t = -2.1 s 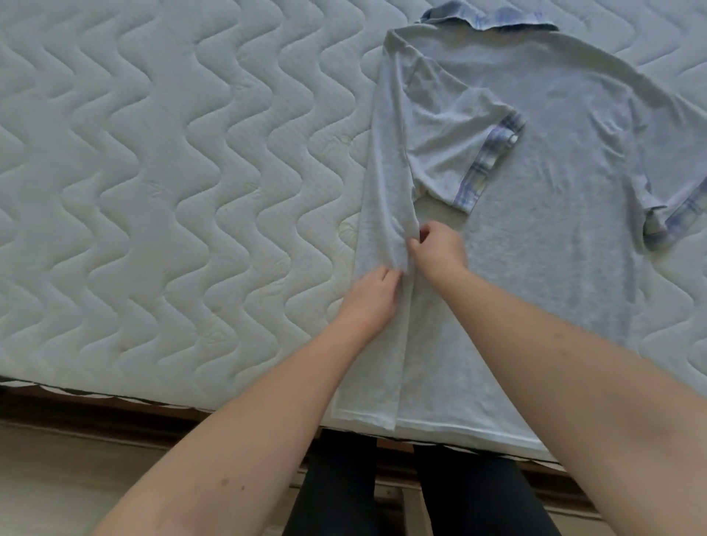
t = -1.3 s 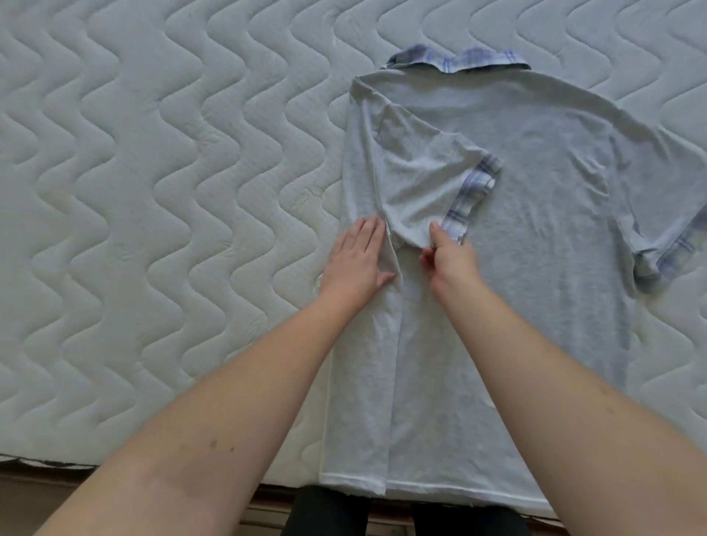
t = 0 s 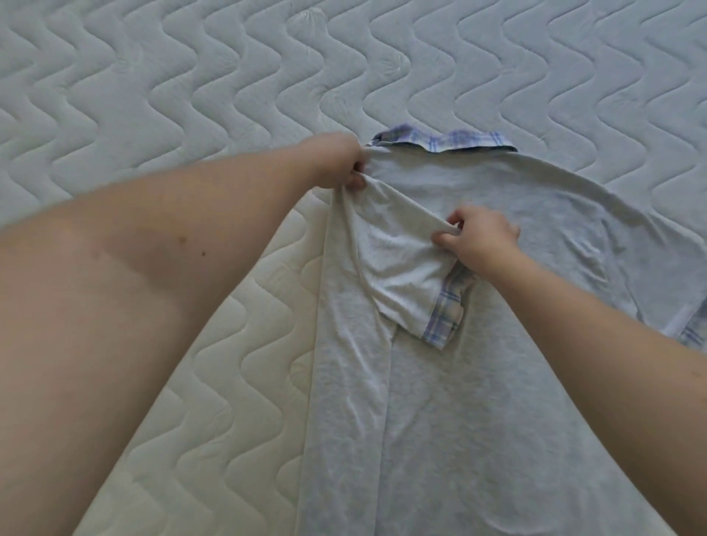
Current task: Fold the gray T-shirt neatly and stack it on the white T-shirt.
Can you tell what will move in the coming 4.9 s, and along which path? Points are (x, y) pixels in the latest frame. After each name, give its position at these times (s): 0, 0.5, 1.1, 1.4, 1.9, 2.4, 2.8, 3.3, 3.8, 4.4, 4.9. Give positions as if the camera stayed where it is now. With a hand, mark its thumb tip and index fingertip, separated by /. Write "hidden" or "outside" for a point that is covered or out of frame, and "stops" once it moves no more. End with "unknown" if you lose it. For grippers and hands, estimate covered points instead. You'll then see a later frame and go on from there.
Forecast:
gray T-shirt with plaid collar and cuffs: (477, 354) (476, 353) (478, 348) (476, 346) (470, 362) (466, 367) (482, 375) (482, 375) (498, 378) (530, 383) (458, 361)
left hand: (361, 181)/(352, 175) (343, 163)/(336, 163) (348, 167)/(339, 158) (340, 321)/(317, 298) (306, 464)/(305, 465) outside outside (512, 368)/(523, 319) (562, 335)/(549, 258) (556, 253)/(548, 257) (486, 242)/(498, 242)
right hand: (433, 231)/(444, 223) (453, 231)/(460, 232) (479, 253)/(498, 260) (385, 379)/(399, 389) (365, 498)/(371, 527) outside (432, 506)/(435, 513) (600, 375)/(604, 360) (673, 312)/(676, 327) (599, 305)/(618, 268) (503, 310)/(518, 309)

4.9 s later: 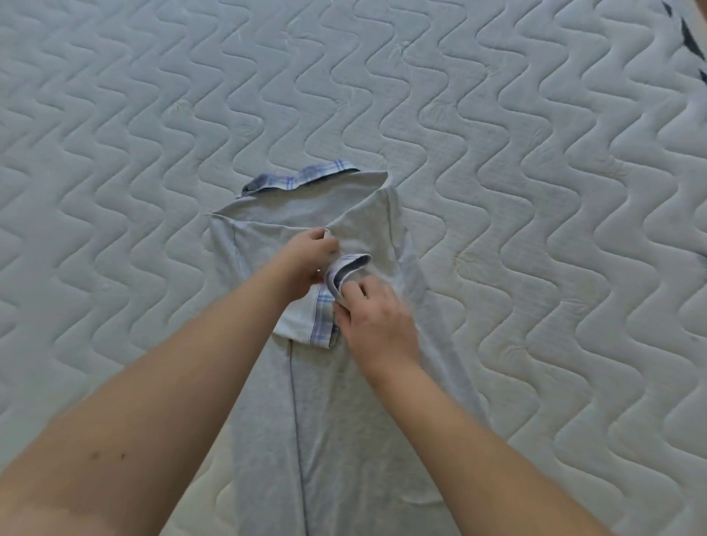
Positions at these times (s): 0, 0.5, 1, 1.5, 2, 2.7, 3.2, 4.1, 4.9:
gray T-shirt with plaid collar and cuffs: (334, 359) (333, 355) (333, 355) (335, 357) (333, 352) (331, 355) (339, 354) (336, 372) (332, 385)
left hand: (336, 253)/(345, 251) (375, 208)/(356, 197) (380, 216)/(353, 220) (352, 215)/(348, 220) (347, 207)/(334, 207) (381, 194)/(364, 195) (402, 209)/(399, 201) (410, 398)/(406, 394) (410, 474)/(412, 470)
right hand: (344, 307)/(353, 304) (378, 338)/(381, 310) (363, 366)/(372, 304) (366, 341)/(364, 322) (341, 361)/(344, 322) (373, 337)/(379, 322) (404, 388)/(418, 349) outside/(491, 493) outside

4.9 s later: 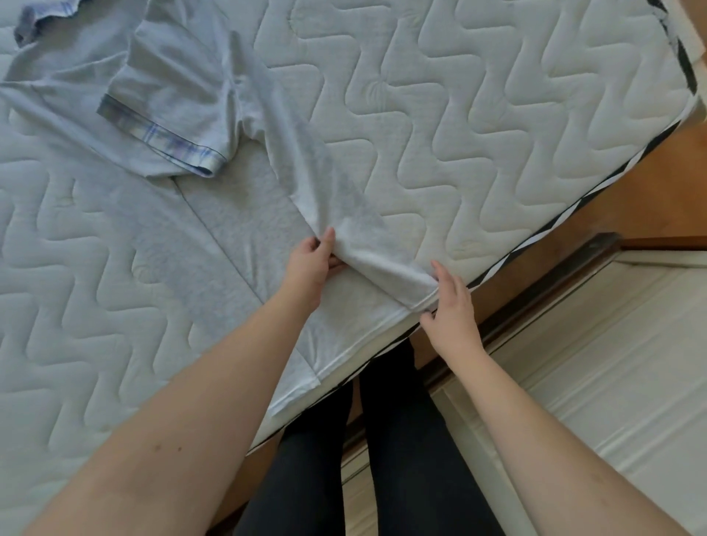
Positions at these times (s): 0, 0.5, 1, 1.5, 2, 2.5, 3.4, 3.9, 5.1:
gray T-shirt with plaid collar and cuffs: (226, 188) (223, 199) (220, 198) (219, 199) (221, 194) (220, 198) (224, 197) (238, 201) (215, 179)
left hand: (333, 231)/(338, 235) (370, 274)/(371, 271) (378, 304)/(372, 315) (304, 194)/(304, 207) (292, 203)/(285, 205) (282, 194)/(281, 205) (257, 202)/(259, 204) (151, 94)/(101, 84) (79, 74)/(62, 73)
right hand: (423, 311)/(433, 262) (417, 298)/(425, 283) (427, 297)/(428, 302) (397, 303)/(394, 319) (391, 316)/(390, 331) (374, 326)/(369, 342) (386, 262)/(391, 258) (280, 179)/(279, 161) (253, 126)/(241, 130)

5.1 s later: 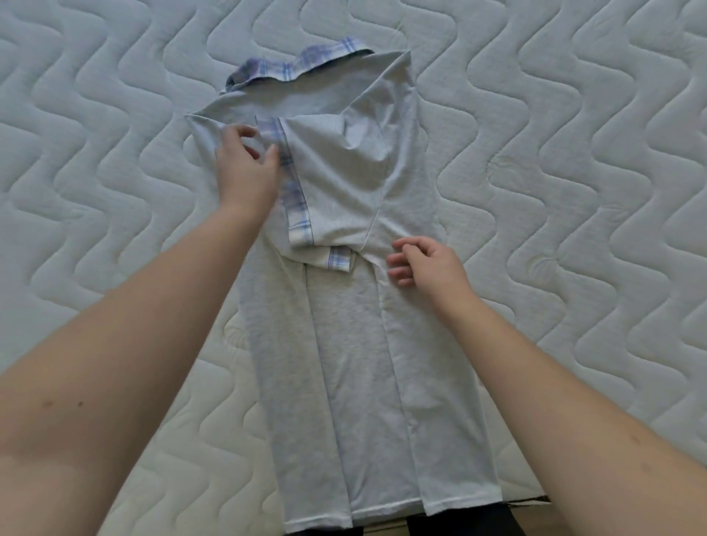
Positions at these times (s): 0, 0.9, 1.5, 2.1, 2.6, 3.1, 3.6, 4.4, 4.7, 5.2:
gray T-shirt with plaid collar and cuffs: (340, 271) (338, 265) (341, 275) (344, 288) (343, 300) (345, 301) (339, 285) (340, 280) (340, 271) (345, 264)
left hand: (272, 145)/(256, 136) (409, 316)/(398, 314) (429, 393)/(419, 386) (436, 455)/(426, 443) (430, 503)/(417, 518) (408, 434)/(405, 433) (364, 321)/(361, 318) (379, 118)/(365, 95) (406, 81)/(382, 85) (418, 85)/(392, 86)
right hand: (405, 248)/(393, 249) (421, 276)/(442, 280) (447, 324)/(467, 348) (474, 447)/(479, 453) (483, 493)/(493, 488) (481, 464)/(494, 474) (454, 341)/(469, 323) (410, 198)/(427, 198) (428, 187)/(428, 187) (426, 185)/(430, 187)

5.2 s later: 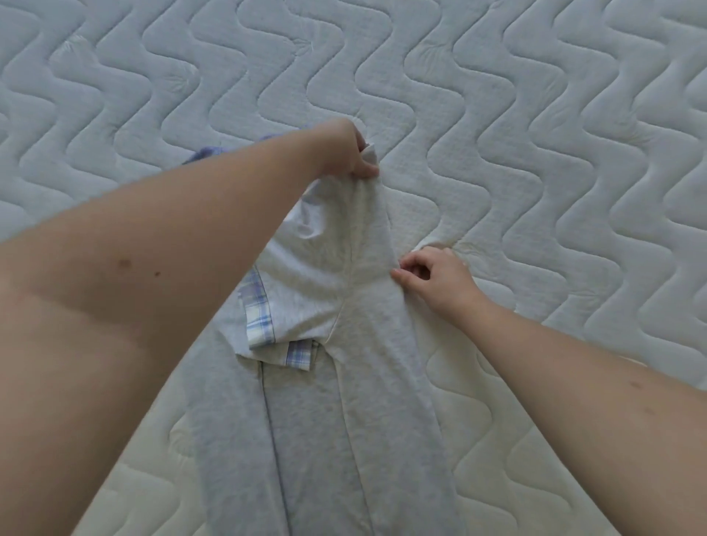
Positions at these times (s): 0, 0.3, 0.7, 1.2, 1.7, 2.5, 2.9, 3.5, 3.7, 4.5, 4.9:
gray T-shirt with plaid collar and cuffs: (300, 365) (300, 363) (302, 368) (295, 385) (295, 385) (281, 454) (252, 524) outside outside outside outside
left hand: (379, 170)/(354, 167) (375, 156)/(351, 167) (364, 209)/(365, 192) (389, 407)/(374, 359) (403, 535)/(407, 484) outside outside outside outside outside outside
right hand: (391, 270)/(395, 271) (398, 261)/(400, 262) (388, 278)/(408, 260) (398, 330)/(428, 279) (431, 482)/(455, 457) outside outside outside outside outside outside

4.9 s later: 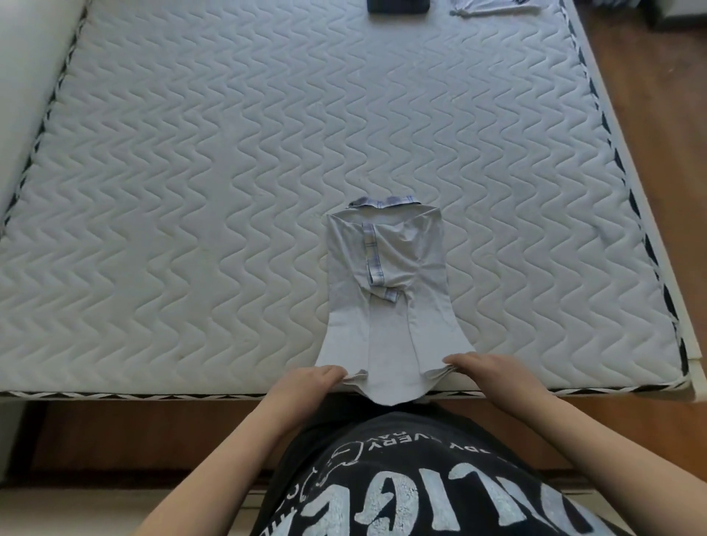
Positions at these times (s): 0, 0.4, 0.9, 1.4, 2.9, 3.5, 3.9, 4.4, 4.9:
gray T-shirt with plaid collar and cuffs: (387, 298) (376, 278) (391, 245) (390, 244) (388, 251) (406, 136) (395, 217) stops
left hand: (321, 385)/(342, 371) (320, 332)/(342, 330) (337, 255)/(357, 256) (341, 204)/(352, 204) (357, 209)/(348, 206) (352, 121)/(357, 121) (356, 271)/(365, 253) (364, 264)/(360, 253) (375, 246)/(371, 242)
right hand: (470, 372)/(446, 358) (454, 340)/(445, 332) (452, 254)/(450, 253) (434, 198)/(430, 198) (416, 204)/(423, 198) (457, 136)/(452, 131) (446, 268)/(437, 255) (430, 263)/(435, 250) (409, 237)/(411, 235)

